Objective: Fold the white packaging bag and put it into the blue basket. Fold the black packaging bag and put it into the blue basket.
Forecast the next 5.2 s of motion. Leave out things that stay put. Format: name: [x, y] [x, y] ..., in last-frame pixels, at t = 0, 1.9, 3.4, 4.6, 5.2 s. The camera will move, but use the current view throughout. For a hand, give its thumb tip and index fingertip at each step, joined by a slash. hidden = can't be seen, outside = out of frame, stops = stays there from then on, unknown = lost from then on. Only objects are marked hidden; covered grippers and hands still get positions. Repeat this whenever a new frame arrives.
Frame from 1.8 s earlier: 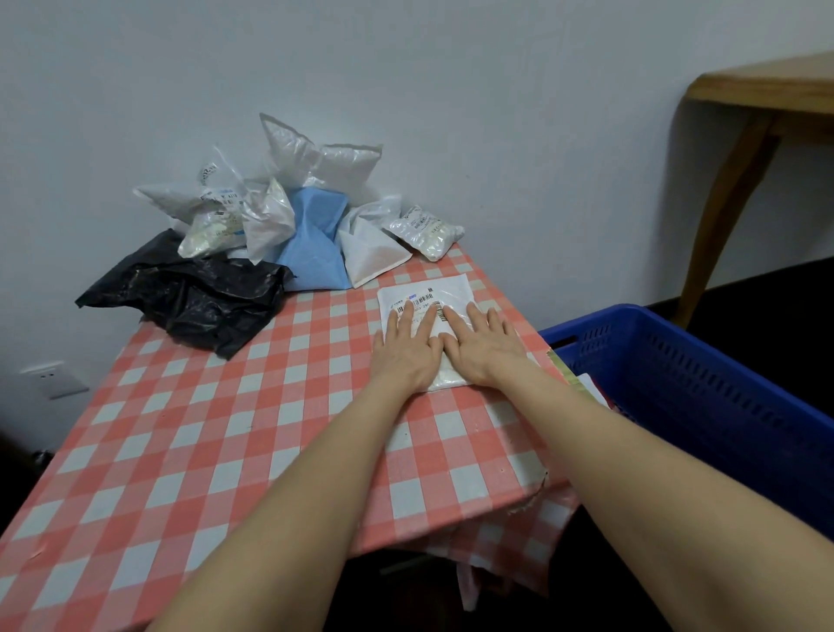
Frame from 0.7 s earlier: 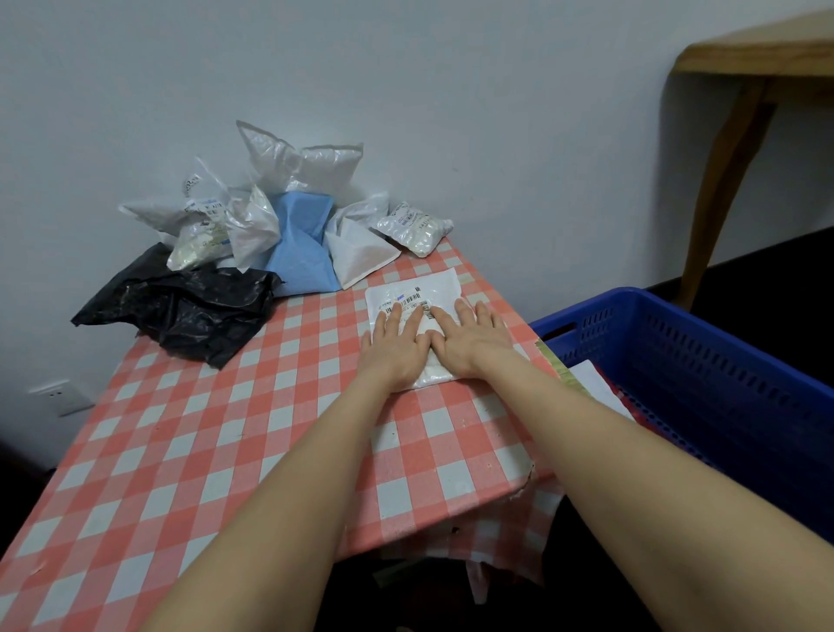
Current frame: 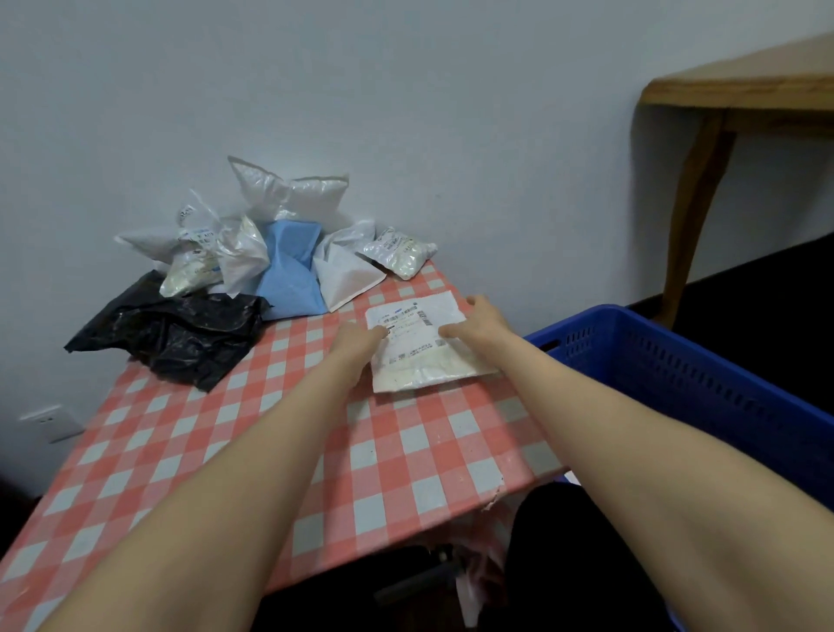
white mailer bag with printed label: [424, 343] [637, 522] hidden hidden hidden
black plastic packaging bag: [175, 330] hidden [168, 316] [378, 328] [371, 333]
left hand: [385, 328]/[359, 330] [572, 353]/[579, 352] [234, 342]/[237, 339] [301, 299]/[263, 306] [273, 284]/[275, 303]
right hand: [442, 328]/[470, 299] [638, 451]/[647, 455] [299, 315]/[309, 312] [430, 284]/[442, 288] [455, 272]/[457, 280]

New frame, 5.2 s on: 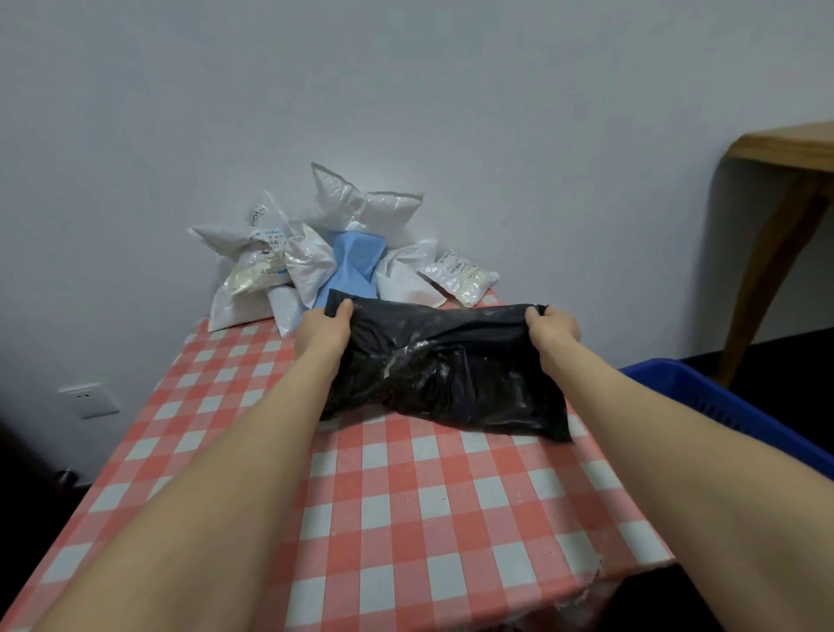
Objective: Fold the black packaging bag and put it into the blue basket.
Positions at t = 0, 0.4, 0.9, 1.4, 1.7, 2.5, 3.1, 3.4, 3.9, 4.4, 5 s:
black plastic packaging bag: [446, 366] [439, 359] [441, 357] [442, 371] [452, 373] [438, 373] [432, 372] [438, 375] [440, 382] stops
left hand: [345, 298]/[341, 318] [338, 300]/[320, 336] [325, 349]/[316, 360] [331, 335]/[327, 349] [371, 341]/[369, 354] [336, 343]/[318, 341] [316, 330]/[308, 320] [405, 335]/[405, 313] [404, 364]/[402, 339] [405, 368]/[401, 345] [404, 363]/[399, 346]
right hand: [531, 310]/[529, 317] [526, 331]/[532, 342] [548, 351]/[551, 361] [532, 333]/[551, 315] [446, 366]/[449, 330] [537, 342]/[566, 342] [531, 328]/[545, 303] [413, 352]/[419, 321] [412, 377]/[424, 344] [413, 382]/[424, 348] [442, 354]/[449, 332]

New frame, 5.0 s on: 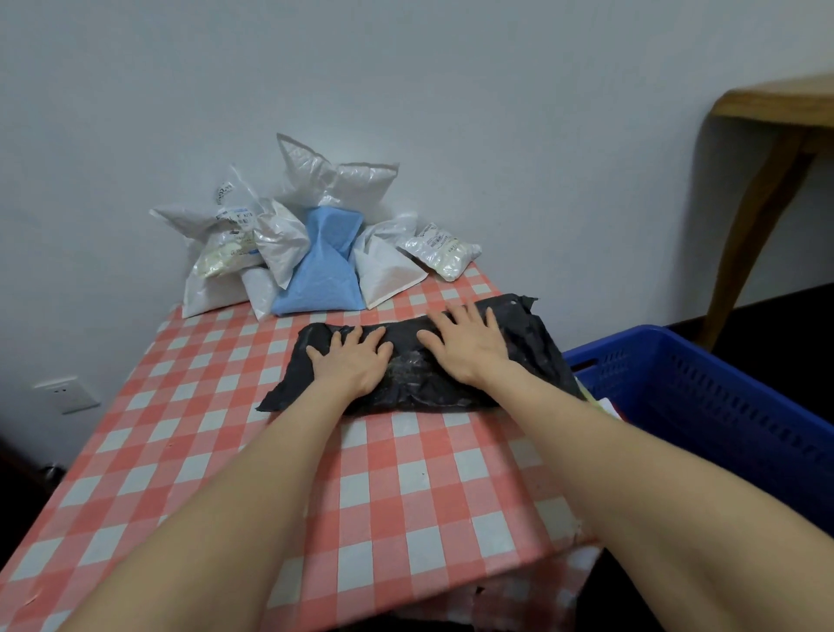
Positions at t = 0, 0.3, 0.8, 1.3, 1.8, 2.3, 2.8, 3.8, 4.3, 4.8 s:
black plastic packaging bag: [417, 361] [414, 358] [416, 366] [415, 365] [420, 366] [419, 365] [422, 359] [449, 399] [444, 406] [437, 399]
left hand: [385, 339]/[380, 322] [444, 327]/[442, 301] [452, 341]/[447, 313] [451, 342]/[446, 315] [451, 344]/[444, 317] [380, 342]/[371, 321] [389, 324]/[381, 299] [381, 350]/[379, 330] [401, 306]/[399, 280] [411, 324]/[407, 299]
right hand: [423, 328]/[430, 305] [456, 322]/[481, 287] [459, 339]/[486, 306] [469, 335]/[486, 306] [469, 336]/[486, 306] [443, 340]/[466, 305] [453, 325]/[472, 301] [471, 342]/[471, 329] [436, 307]/[444, 273] [425, 325]/[431, 301]

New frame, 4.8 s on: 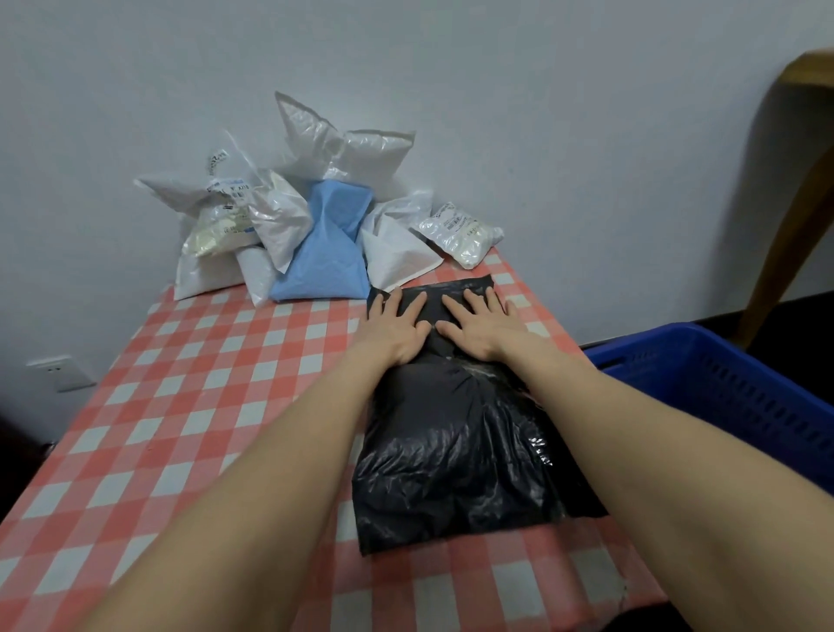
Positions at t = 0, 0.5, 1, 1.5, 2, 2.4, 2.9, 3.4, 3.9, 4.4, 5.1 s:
black plastic packaging bag: [450, 404] [451, 406] [456, 415] [461, 455] [454, 452] [454, 451] [456, 445] [468, 450] [543, 445] [824, 453] [755, 515]
left hand: [423, 319]/[419, 290] [423, 319]/[420, 292] [433, 314]/[422, 287] [452, 404]/[443, 360] [452, 420]/[442, 369] [451, 422]/[441, 371] [451, 422]/[441, 374] [414, 363]/[388, 326] [473, 331]/[446, 333] [672, 344]/[671, 290] [684, 424]/[660, 413]
right hand: [439, 321]/[446, 293] [439, 322]/[447, 296] [459, 310]/[467, 287] [468, 404]/[472, 363] [465, 416]/[473, 371] [463, 418]/[471, 373] [464, 419]/[471, 375] [488, 383]/[505, 340] [538, 355]/[561, 356] [783, 358]/[775, 328] [741, 463]/[715, 437]

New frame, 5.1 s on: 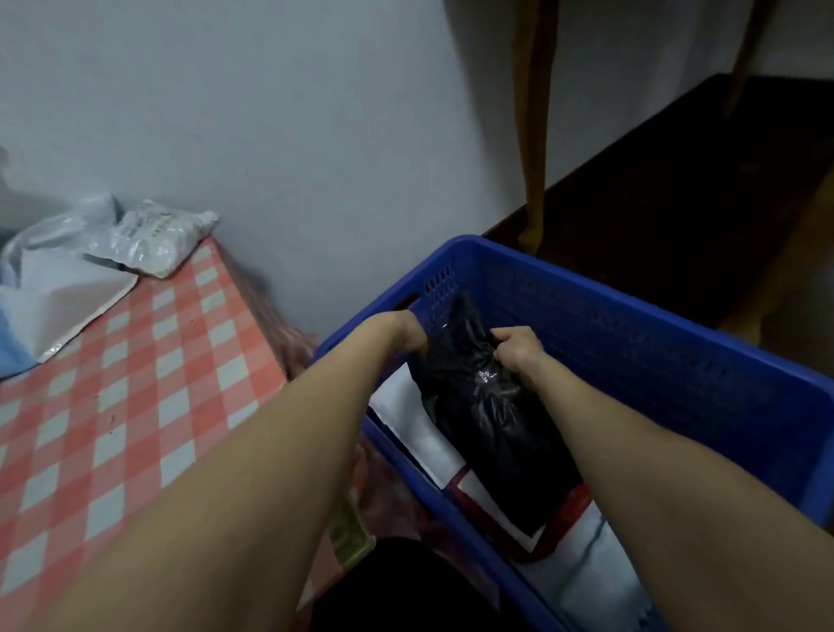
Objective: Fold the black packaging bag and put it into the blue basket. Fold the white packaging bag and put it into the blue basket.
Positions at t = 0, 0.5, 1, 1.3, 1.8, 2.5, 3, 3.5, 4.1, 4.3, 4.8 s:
black plastic packaging bag: [491, 417] [456, 422] [457, 433] [452, 447] hidden hidden hidden hidden hidden hidden hidden
small glossy white bubble bag: outside outside outside outside outside outside outside outside [19, 408] [45, 397] [80, 399]
left hand: [426, 353]/[411, 349] [409, 355]/[396, 358] [375, 346]/[371, 346] [281, 312]/[290, 288] [41, 350]/[62, 319] outside outside outside outside outside outside
right hand: [498, 361]/[472, 346] [469, 389]/[462, 355] [441, 347]/[451, 321] [379, 294]/[393, 262] [118, 294]/[153, 246] outside outside outside [47, 335]/[28, 349] [66, 320]/[56, 343] [102, 358]/[164, 348]

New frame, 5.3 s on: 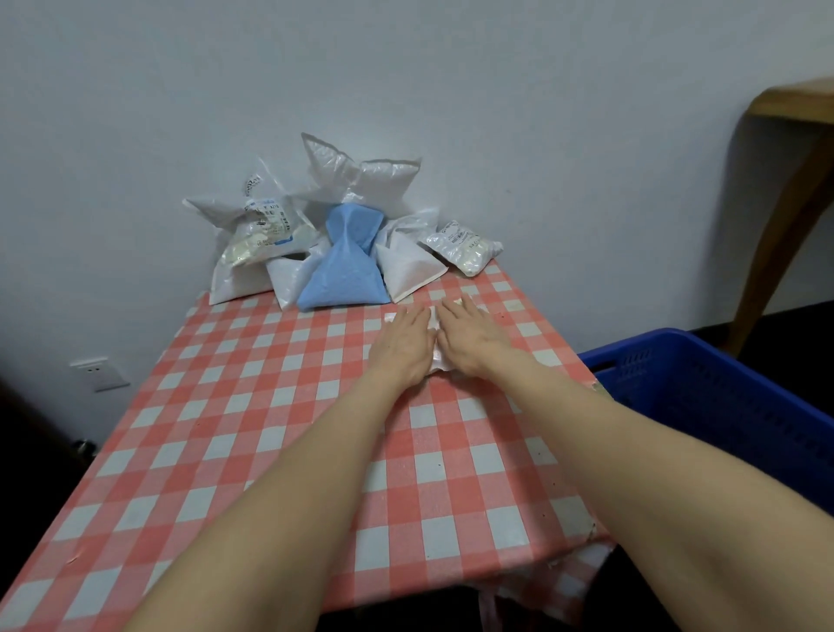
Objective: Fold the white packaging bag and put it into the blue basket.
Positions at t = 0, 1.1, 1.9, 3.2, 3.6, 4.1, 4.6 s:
small glossy white bubble bag: [435, 336] [436, 342] [438, 345] [449, 353] stops
left hand: [430, 323]/[426, 304] [427, 335]/[421, 319] [426, 334]/[421, 321] [397, 329]/[388, 343] [418, 317]/[417, 299] [441, 344]/[437, 320] [441, 348]/[437, 323]
right hand: [440, 325]/[439, 298] [443, 331]/[448, 317] [445, 328]/[452, 315] [498, 321]/[506, 300] [471, 307]/[475, 275] [453, 344]/[459, 312] [452, 349]/[465, 317]

